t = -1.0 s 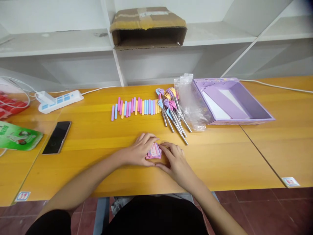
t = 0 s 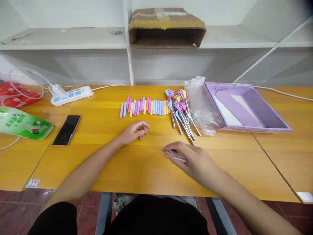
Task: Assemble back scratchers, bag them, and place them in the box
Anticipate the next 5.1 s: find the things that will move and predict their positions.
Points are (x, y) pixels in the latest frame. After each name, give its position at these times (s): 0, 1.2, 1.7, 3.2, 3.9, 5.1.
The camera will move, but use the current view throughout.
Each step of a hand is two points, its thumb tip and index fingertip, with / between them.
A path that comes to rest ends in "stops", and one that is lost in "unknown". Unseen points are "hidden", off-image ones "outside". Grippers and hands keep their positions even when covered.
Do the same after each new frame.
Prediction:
stack of pink label cards: (176, 156) (160, 139) (156, 136) (155, 133) (154, 136) (160, 135)
left hand: (146, 132)/(149, 129) (156, 140)/(158, 137) (155, 140)/(160, 129) (152, 137)/(155, 134) (153, 143)/(156, 131) (156, 132)/(154, 136)
right hand: (168, 157)/(165, 152) (156, 143)/(159, 136) (157, 140)/(154, 132) (154, 139)/(157, 123) (151, 142)/(152, 127) (156, 144)/(159, 122)

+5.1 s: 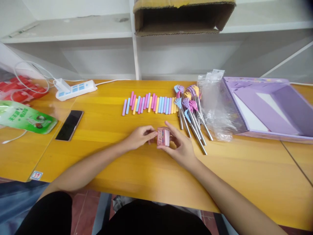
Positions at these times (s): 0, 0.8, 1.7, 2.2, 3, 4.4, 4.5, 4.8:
stack of pink label cards: (163, 137) (157, 135) (156, 143) (157, 138) (156, 138) (152, 138) stops
left hand: (160, 134)/(156, 137) (161, 139)/(153, 141) (158, 144)/(157, 135) (159, 145)/(158, 129) (154, 142)/(160, 135) (121, 106)/(119, 106) (122, 107)/(119, 107) (125, 108)/(121, 107)
right hand: (158, 147)/(164, 123) (158, 142)/(158, 124) (157, 147)/(152, 135) (158, 142)/(161, 128) (200, 111)/(199, 109) (194, 110)/(196, 114) (190, 109)/(195, 112) (190, 110)/(194, 111)

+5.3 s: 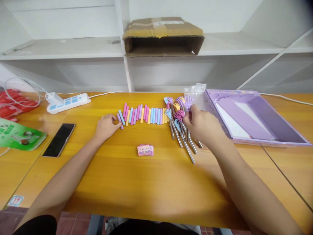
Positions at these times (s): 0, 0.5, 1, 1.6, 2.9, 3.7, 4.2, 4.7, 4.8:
purple claw telescopic back scratcher: (187, 112) (205, 140) (186, 146) (173, 151) (171, 155) (160, 151) (158, 156) (154, 162) (154, 162)
purple handle grip: (120, 121) (120, 124) (135, 142) (142, 155) (141, 159) (136, 153) (137, 159) (135, 162) (136, 163)
left hand: (121, 123)/(116, 121) (122, 125)/(114, 121) (132, 141)/(134, 141) (141, 158)/(151, 150) (140, 161)/(146, 155) (138, 156)/(140, 150) (139, 161)/(139, 158) (133, 166)/(138, 162) (133, 167)/(138, 162)
right hand: (185, 115)/(188, 115) (208, 128)/(213, 135) (206, 134)/(197, 143) (194, 139)/(184, 148) (191, 145)/(172, 151) (178, 153)/(172, 146) (173, 158)/(171, 157) (166, 162)/(166, 163) (166, 163)/(166, 164)

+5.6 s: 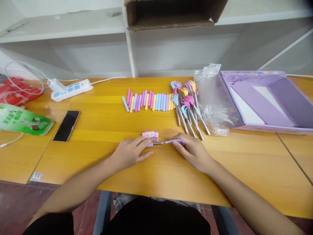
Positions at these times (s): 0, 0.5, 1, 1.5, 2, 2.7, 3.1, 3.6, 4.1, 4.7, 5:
purple claw telescopic back scratcher: (162, 143) (162, 150) (171, 146) (180, 148) (179, 149) (181, 147) (166, 153) (163, 156) (164, 148) (179, 150) (184, 151)
purple handle grip: (149, 145) hidden hidden hidden (102, 145) (114, 141) (151, 151) (149, 153) (118, 140) (99, 143) (102, 144)
left hand: (151, 151)/(150, 142) (145, 148)/(153, 146) (126, 145)/(136, 142) (98, 147)/(110, 144) (100, 144)/(101, 144) (104, 140)/(106, 145) (141, 148)/(143, 151) (140, 152)/(141, 155) (109, 142)/(114, 143) (91, 143)/(97, 145) (94, 143)/(101, 144)
right hand: (174, 142)/(171, 143) (175, 150)/(168, 147) (211, 149)/(196, 142) (258, 152)/(251, 150) (258, 155)/(254, 151) (258, 157)/(240, 150) (186, 158)/(175, 154) (178, 161)/(173, 159) (217, 159)/(206, 152) (256, 159)/(253, 153) (264, 159)/(259, 153)

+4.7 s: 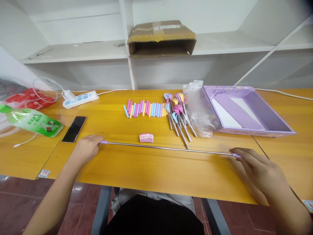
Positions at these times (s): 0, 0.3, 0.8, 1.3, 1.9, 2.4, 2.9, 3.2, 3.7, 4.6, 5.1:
purple claw telescopic back scratcher: (170, 149) (174, 150) (167, 148) (157, 153) (156, 152) (169, 149) (168, 151) (169, 151) (171, 151) (157, 130) (146, 122)
purple handle grip: (103, 142) (106, 143) (123, 146) (145, 152) (145, 151) (102, 143) (106, 146) (107, 147) (107, 148) (144, 134) (139, 131)
left hand: (97, 142)/(101, 144) (99, 142)/(105, 143) (114, 146)/(118, 149) (137, 151)/(140, 153) (142, 153)/(141, 154) (103, 140)/(100, 144) (107, 143)/(106, 145) (108, 145)/(105, 149) (109, 147)/(104, 150) (145, 136)/(144, 140) (142, 131)/(142, 128)
right hand: (234, 157)/(232, 152) (241, 157)/(238, 153) (210, 153)/(206, 149) (168, 154)/(164, 152) (164, 153)/(162, 152) (238, 155)/(231, 151) (228, 158)/(222, 151) (231, 158)/(229, 154) (237, 154)/(234, 152) (195, 114)/(196, 116) (193, 114)/(196, 115)

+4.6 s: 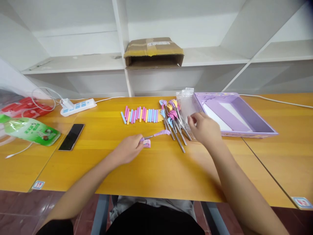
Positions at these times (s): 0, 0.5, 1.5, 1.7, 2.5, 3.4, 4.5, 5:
purple claw telescopic back scratcher: (154, 136) (143, 129) (154, 137) (160, 138) (153, 142) (136, 131) (133, 128) (139, 129)
purple handle grip: (142, 140) (137, 137) (148, 145) (152, 148) hidden (148, 138) (140, 139) (145, 142)
clear plastic bag: hidden hidden (148, 142) (147, 138) (117, 122) (113, 122) (133, 129) (138, 127)
left hand: (142, 142)/(142, 146) (140, 137)/(140, 134) (154, 160)/(152, 164) (155, 162)/(153, 164) (129, 127)/(130, 130) (123, 124)/(123, 126) (144, 141)/(147, 141) (149, 148)/(152, 147)
right hand: (188, 119)/(189, 122) (187, 119)/(189, 120) (153, 145)/(149, 144) (155, 141)/(153, 146) (157, 144)/(150, 143) (158, 143)/(152, 138) (154, 154)/(151, 151) (150, 151)/(151, 151)

